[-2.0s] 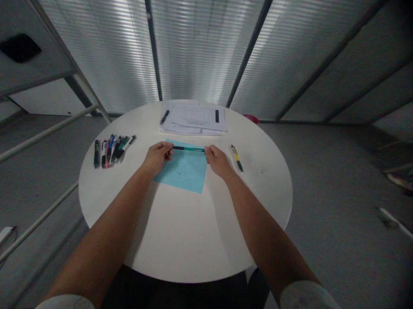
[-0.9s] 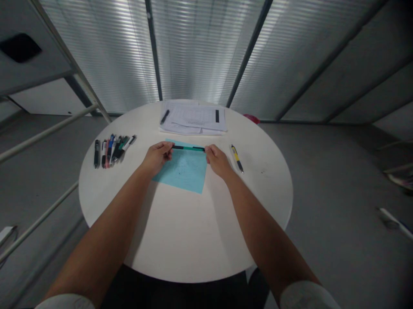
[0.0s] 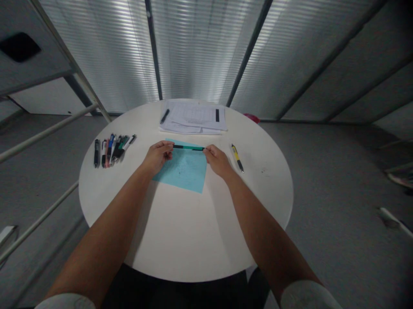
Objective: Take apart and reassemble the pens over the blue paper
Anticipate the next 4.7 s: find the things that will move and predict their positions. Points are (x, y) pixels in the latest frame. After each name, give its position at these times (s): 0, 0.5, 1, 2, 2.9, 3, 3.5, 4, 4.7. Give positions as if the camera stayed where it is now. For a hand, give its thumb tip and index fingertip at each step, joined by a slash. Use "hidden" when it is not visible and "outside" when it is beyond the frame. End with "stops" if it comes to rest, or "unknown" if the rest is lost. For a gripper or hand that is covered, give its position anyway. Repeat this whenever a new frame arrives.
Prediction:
right hand: (205, 150)/(205, 155) (205, 152)/(204, 152) (204, 151)/(205, 154) (205, 148)/(206, 155) (200, 146)/(202, 146) (203, 144)/(201, 149) (201, 147)/(203, 149) (200, 151)/(203, 144) (202, 147)/(202, 148)

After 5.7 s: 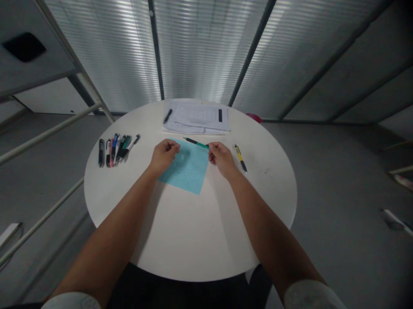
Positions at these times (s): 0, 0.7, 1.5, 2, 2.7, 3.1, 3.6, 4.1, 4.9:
green pen barrel with black grip: (201, 144) (198, 148) (197, 149) (197, 151) (200, 147) (205, 145) (206, 144) (206, 149) (209, 147)
thin ink refill: (185, 138) (181, 145) (180, 149) (180, 147) (181, 145) (180, 141) (171, 141) (173, 142) (174, 143)
left hand: (179, 147)/(177, 148) (175, 152)/(176, 151) (173, 152)/(174, 151) (179, 152)/(182, 151) (178, 145)/(178, 148) (171, 140)/(171, 142) (167, 140)/(165, 141) (170, 142)/(168, 143) (171, 142)/(169, 144)
right hand: (209, 144)/(209, 147) (206, 146)/(207, 150) (206, 148)/(207, 151) (206, 148)/(206, 151) (211, 144)/(209, 147) (216, 141)/(215, 144) (218, 139)/(218, 144) (214, 142)/(214, 145) (217, 140)/(215, 141)

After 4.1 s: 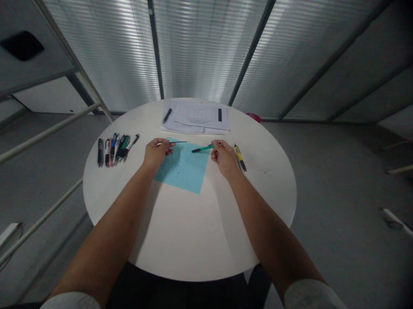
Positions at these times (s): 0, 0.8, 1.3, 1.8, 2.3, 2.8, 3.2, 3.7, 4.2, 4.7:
green pen barrel with black grip: (206, 149) (209, 146) (211, 147) (197, 155) (197, 157) (190, 158) stops
thin ink refill: (172, 142) (173, 143) (173, 143) (175, 143) (178, 142) (191, 150) (194, 148) (196, 153) stops
left hand: (169, 141)/(168, 143) (170, 142)/(169, 143) (170, 142)/(169, 143) (171, 142)/(170, 144) (174, 141)/(173, 143) (183, 147)/(181, 149) (175, 143)/(175, 145) (174, 152)/(176, 150) (175, 153)/(176, 151) (154, 138)/(158, 137)
right hand: (213, 141)/(213, 144) (217, 139)/(215, 140) (211, 150)/(207, 145) (201, 164)/(194, 165) (201, 157)/(198, 156) (200, 152)/(199, 155) (204, 149)/(203, 152) (203, 153)/(201, 154) stops

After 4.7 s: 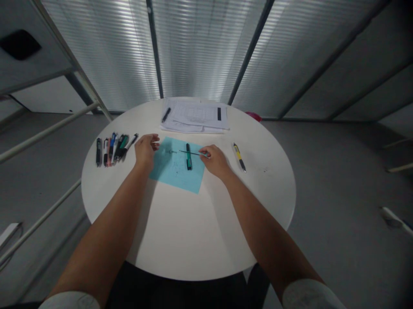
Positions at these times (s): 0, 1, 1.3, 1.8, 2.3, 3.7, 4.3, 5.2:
green pen barrel with black grip: (188, 157) (188, 157) (193, 158) (192, 150) (205, 144) (206, 147) (196, 150) (201, 153)
thin ink refill: (194, 154) (194, 149) (197, 146) stops
left hand: (153, 137)/(157, 136) (157, 140)/(159, 139) (158, 140)/(161, 140) (158, 141)/(162, 140) (160, 142)/(163, 141) (167, 146)/(170, 145) (171, 148)/(174, 147) (170, 148)/(174, 148)
right hand: (202, 155)/(199, 153) (196, 164)/(186, 162) (188, 170)/(189, 165) (201, 153)/(195, 150) (218, 142)/(212, 140) (210, 144)/(214, 137) (197, 148)/(198, 136) (203, 143)/(201, 148)

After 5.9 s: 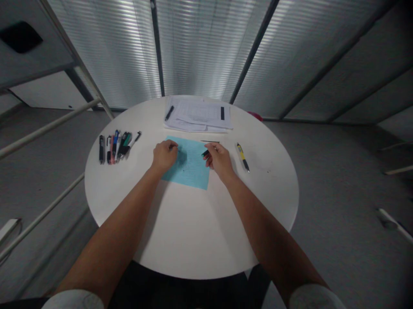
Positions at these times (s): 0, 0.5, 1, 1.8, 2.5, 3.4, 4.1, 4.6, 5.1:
green pen barrel with black grip: (207, 154) (206, 155) (206, 150) (206, 149) (206, 149) (199, 150) (197, 153) (201, 152) (204, 149)
thin ink refill: (210, 142) (210, 142) (210, 142) (206, 140) (178, 137) (177, 139) (181, 143) (189, 141) (194, 143)
left hand: (174, 148)/(178, 147) (173, 148)/(176, 146) (163, 143)/(167, 141) (165, 144)/(170, 142) (178, 138)/(179, 143) (171, 132)/(173, 136) (173, 131)/(174, 136) (188, 143)/(189, 142) (176, 153)/(177, 144)
right hand: (207, 145)/(205, 147) (204, 158)/(203, 155) (220, 148)/(214, 142) (212, 139)/(210, 138) (183, 141)/(183, 139) (197, 150)/(191, 145) (195, 153)/(186, 145) (195, 150)/(191, 141) (201, 150)/(198, 145)

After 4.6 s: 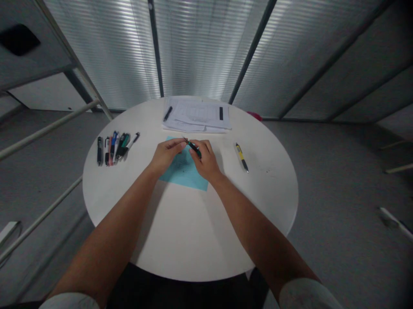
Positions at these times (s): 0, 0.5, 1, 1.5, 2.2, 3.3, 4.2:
small pen tip cone: hidden hidden (178, 152) (172, 143) (183, 146) stops
left hand: (186, 144)/(187, 143) (175, 153)/(176, 145) (180, 152)/(180, 152) (174, 142)/(174, 141) (183, 147)/(184, 145) (182, 144)/(183, 145) (185, 147)/(185, 148)
right hand: (192, 151)/(189, 142) (200, 150)/(196, 146) (198, 153)/(193, 149) (197, 153)/(193, 149) (196, 153)/(191, 148) stops

